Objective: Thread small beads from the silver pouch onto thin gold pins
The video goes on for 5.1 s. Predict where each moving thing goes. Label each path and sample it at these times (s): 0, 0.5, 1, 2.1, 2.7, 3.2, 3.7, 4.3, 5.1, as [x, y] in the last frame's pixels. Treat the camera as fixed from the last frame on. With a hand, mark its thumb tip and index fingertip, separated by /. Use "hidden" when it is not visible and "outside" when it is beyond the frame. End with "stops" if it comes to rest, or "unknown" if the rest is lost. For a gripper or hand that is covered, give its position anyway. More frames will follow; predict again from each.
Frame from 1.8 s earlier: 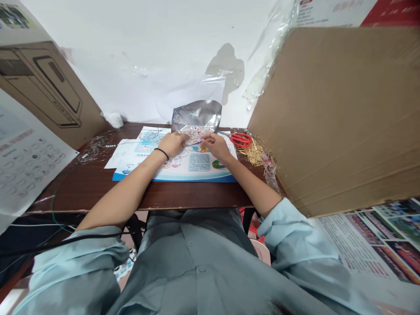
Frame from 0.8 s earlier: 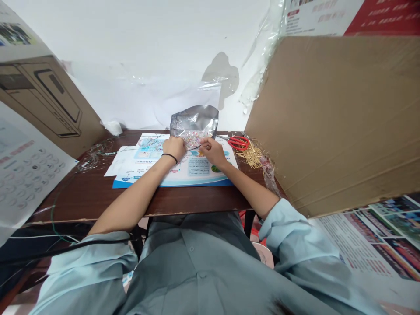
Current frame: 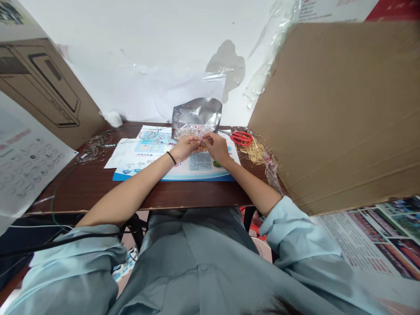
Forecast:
thin clear beading string: [201, 140] [200, 139] [200, 140] [200, 142] [200, 142] [200, 142] [200, 141] [200, 138] [195, 133]
left hand: [202, 144]/[200, 143] [200, 142]/[198, 141] [199, 143]/[200, 140] [200, 143]/[201, 141] [201, 144]/[201, 141] [202, 143]/[201, 141] [203, 141]/[201, 140] [200, 138]/[201, 137] [175, 116]/[169, 122]
right hand: [203, 140]/[201, 141] [202, 140]/[200, 144] [202, 140]/[200, 144] [201, 143]/[204, 149] [202, 144]/[204, 149] [201, 143]/[203, 148] [199, 142]/[200, 144] [198, 139]/[201, 143] [208, 137]/[212, 140]

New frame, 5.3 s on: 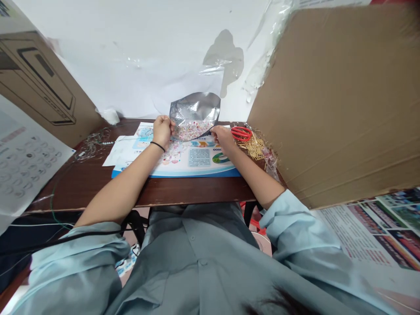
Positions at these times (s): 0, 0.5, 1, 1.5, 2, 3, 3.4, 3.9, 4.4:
thin clear beading string: [193, 129] [192, 126] [192, 126] [197, 139] [199, 140] [202, 137] [201, 137] [199, 139] [202, 134]
left hand: [172, 116]/[168, 121] [159, 117]/[156, 117] [163, 115]/[161, 116] [196, 140]/[197, 142] [194, 139]/[196, 142] [192, 139]/[196, 140] [194, 141]/[198, 141] [189, 135]/[194, 134] [196, 135]/[195, 133]
right hand: [211, 131]/[214, 134] [224, 126]/[223, 129] [220, 139]/[219, 134] [194, 140]/[196, 139] [202, 141]/[199, 142] [202, 139]/[199, 136] [202, 138]/[198, 136] [200, 139]/[198, 140] [205, 135]/[200, 137]

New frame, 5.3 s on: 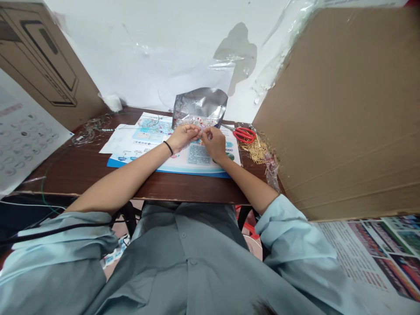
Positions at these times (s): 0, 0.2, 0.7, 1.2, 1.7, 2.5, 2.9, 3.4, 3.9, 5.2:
thin clear beading string: [201, 132] [201, 133] [201, 133] [201, 132] [201, 132] [199, 130] [195, 123] [191, 123] [193, 121] [204, 132]
left hand: [202, 131]/[199, 131] [201, 131]/[199, 132] [203, 132]/[199, 133] [202, 132]/[199, 133] [204, 132]/[200, 134] [201, 126]/[196, 130] [180, 102]/[177, 111] [171, 99]/[166, 109] [162, 105]/[160, 108] [190, 124]/[190, 130]
right hand: [204, 133]/[203, 136] [203, 133]/[204, 136] [204, 134]/[203, 136] [203, 134]/[203, 136] [202, 134]/[202, 137] [202, 133]/[200, 134] [208, 131]/[206, 131] [212, 130]/[210, 130] [224, 126]/[222, 127] [199, 123]/[209, 145]

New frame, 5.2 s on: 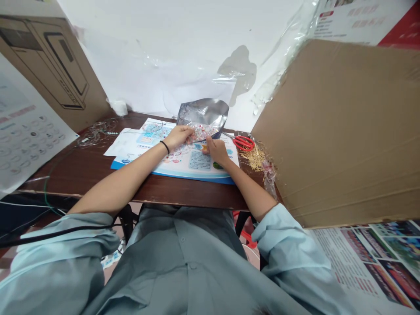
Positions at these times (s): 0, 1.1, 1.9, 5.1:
left hand: [194, 130]/[193, 136] [197, 135]/[197, 138] [194, 133]/[193, 137] [255, 145]/[256, 145]
right hand: [202, 130]/[210, 151] [203, 141]/[200, 144] [201, 143]/[199, 147] [197, 144]/[196, 139]

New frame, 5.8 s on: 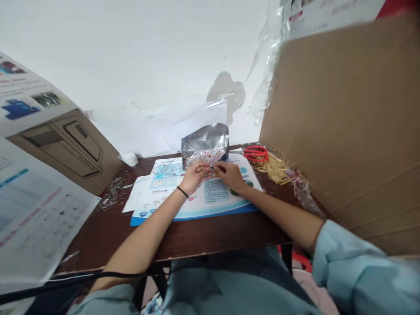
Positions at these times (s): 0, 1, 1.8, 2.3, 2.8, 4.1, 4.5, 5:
left hand: [212, 170]/[207, 167] [214, 168]/[213, 165] [214, 167]/[213, 167] [215, 167]/[213, 168] [216, 168]/[213, 168] [217, 167]/[213, 169] [217, 166]/[212, 170] [198, 153]/[195, 159]
right hand: [214, 168]/[211, 170] [216, 167]/[217, 169] [216, 170]/[217, 172] [216, 169]/[217, 172] [216, 169]/[218, 172] [215, 168]/[217, 171] [214, 170]/[213, 169] [221, 160]/[221, 162]

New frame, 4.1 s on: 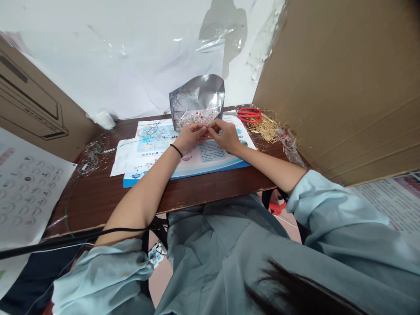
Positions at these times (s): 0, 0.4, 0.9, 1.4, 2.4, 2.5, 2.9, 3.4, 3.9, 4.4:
thin clear beading string: [207, 128] [206, 128] [206, 120] [196, 114] [197, 118] [201, 118] [205, 127] [207, 131] [207, 131] [210, 125]
left hand: [210, 127]/[206, 130] [210, 125]/[205, 131] [188, 111]/[186, 117] [154, 105]/[157, 108] [168, 106]/[163, 111] [177, 106]/[173, 112] [206, 130]/[206, 134] [199, 132]/[198, 134] [200, 132]/[201, 136] [204, 124]/[200, 123]
right hand: [208, 129]/[210, 132] [207, 131]/[205, 130] [215, 119]/[214, 122] [219, 116]/[217, 117] [226, 117]/[226, 119] [226, 121]/[226, 122] [203, 129]/[206, 129] [206, 133]/[209, 134] [207, 133]/[208, 135] [211, 127]/[210, 128]

